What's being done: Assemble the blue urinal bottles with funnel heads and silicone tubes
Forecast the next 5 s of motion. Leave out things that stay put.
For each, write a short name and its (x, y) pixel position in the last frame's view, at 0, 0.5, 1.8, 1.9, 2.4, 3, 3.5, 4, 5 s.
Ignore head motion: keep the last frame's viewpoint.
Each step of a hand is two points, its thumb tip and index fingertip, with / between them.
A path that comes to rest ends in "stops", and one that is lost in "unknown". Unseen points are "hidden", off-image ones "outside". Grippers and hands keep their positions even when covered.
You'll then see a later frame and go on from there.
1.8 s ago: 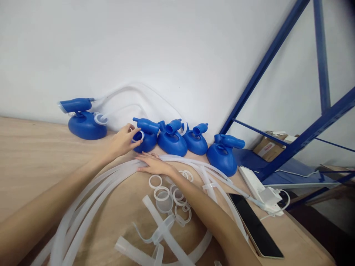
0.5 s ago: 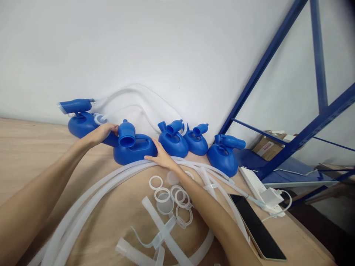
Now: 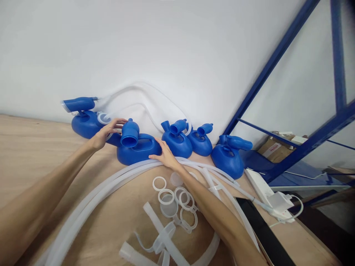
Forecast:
blue funnel head: (130, 133) (131, 133) (132, 134) (132, 134) (133, 136) (134, 134) (136, 137) (138, 127) (157, 117)
white plastic ring: (159, 183) (159, 183) (159, 183) (159, 183) (159, 183) (159, 183) (159, 183) (159, 183) (180, 125)
right hand: (148, 156)/(153, 137) (149, 157)/(154, 137) (150, 158)/(154, 138) (150, 158)/(154, 138) (152, 159)/(153, 139) (152, 158)/(154, 139) (152, 159)/(153, 139) (157, 174)/(156, 164) (184, 114)/(170, 109)

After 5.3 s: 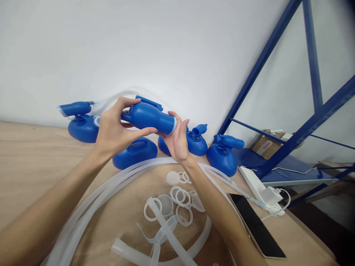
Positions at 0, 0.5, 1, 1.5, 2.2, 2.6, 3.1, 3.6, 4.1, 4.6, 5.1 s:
blue funnel head: (151, 118) (156, 123) (142, 136) (142, 135) (141, 132) stops
white plastic ring: (174, 126) (162, 135) (151, 143) (149, 141) (144, 140) (144, 140) (144, 140) (144, 140) (144, 140) (144, 140) hidden
translucent silicone tube with cap: hidden hidden hidden hidden hidden hidden (222, 225) (226, 232) (228, 211) (213, 199) (198, 195)
left hand: (159, 126)/(143, 102) (158, 134)/(151, 107) (138, 119)/(135, 123) (130, 137)/(123, 144) (126, 134)/(122, 124) (134, 141)/(130, 137) (140, 168)/(147, 147) (141, 170)/(147, 149) (146, 173)/(154, 153) (185, 173)/(176, 133) (178, 139)/(172, 145)
right hand: (189, 114)/(165, 109) (174, 115)/(162, 116) (144, 148)/(149, 134) (142, 146)/(150, 134) (163, 152)/(167, 148) (184, 170)/(180, 163) (187, 153)/(182, 144) (206, 184)/(205, 179) (230, 118)/(233, 121) (197, 84)/(200, 91) (138, 69)/(155, 54)

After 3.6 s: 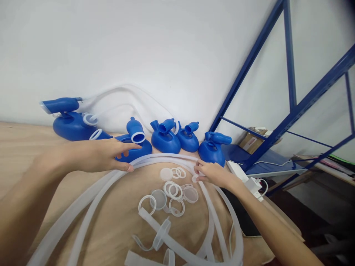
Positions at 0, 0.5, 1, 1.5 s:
translucent silicone tube with cap: (214, 218) (216, 200) (202, 189) (187, 183)
left hand: (135, 167)/(141, 146) (140, 170)/(147, 150) (178, 168)/(169, 131) (170, 136)/(165, 142)
right hand: (197, 178)/(196, 174) (220, 117)/(222, 119) (189, 83)/(192, 90) (131, 66)/(148, 51)

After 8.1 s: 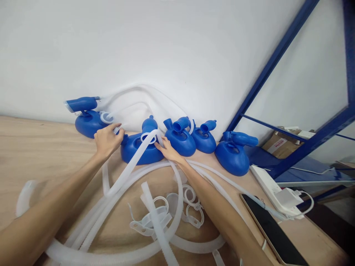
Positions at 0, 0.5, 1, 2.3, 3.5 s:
translucent silicone tube with cap: (180, 201) (180, 202) (180, 203) (179, 200) (188, 197)
left hand: (122, 128)/(120, 124) (125, 134)/(116, 125) (123, 132)/(117, 125) (129, 134)/(128, 136) (102, 110)/(113, 114)
right hand: (153, 142)/(153, 136) (154, 142)/(153, 136) (153, 144)/(153, 135) (154, 143)/(153, 136) (181, 120)/(178, 122)

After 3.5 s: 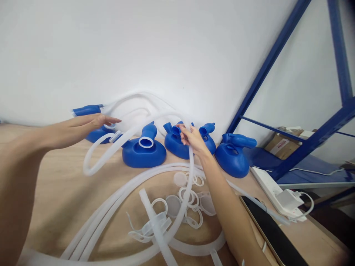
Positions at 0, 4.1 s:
blue urinal bottle: (144, 154) (146, 145)
translucent silicone tube with cap: (186, 198) (134, 229)
right hand: (178, 124)/(176, 126) (158, 145)/(156, 136)

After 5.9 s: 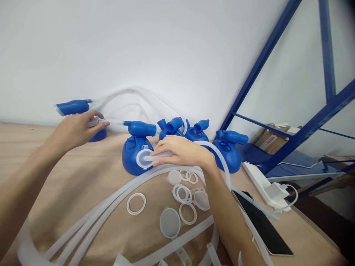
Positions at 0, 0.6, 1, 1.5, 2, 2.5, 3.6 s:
blue funnel head: (141, 129) (141, 129) (144, 131) (143, 133) (141, 134) (142, 135) (147, 136)
translucent silicone tube with cap: (169, 249) (174, 242) (177, 242) (180, 240) (180, 239) (180, 239) (175, 246)
left hand: (108, 122)/(102, 120) (108, 123)/(109, 122) (109, 122)/(113, 120) (117, 126)/(120, 123) (122, 130)/(123, 128) (127, 130)/(120, 139) (127, 124)/(120, 136)
right hand: (152, 161)/(149, 161) (152, 131)/(159, 121) (157, 127)/(157, 123) (151, 132)/(151, 125) (150, 133)/(150, 127) (149, 134)/(149, 126) (150, 130)/(151, 125)

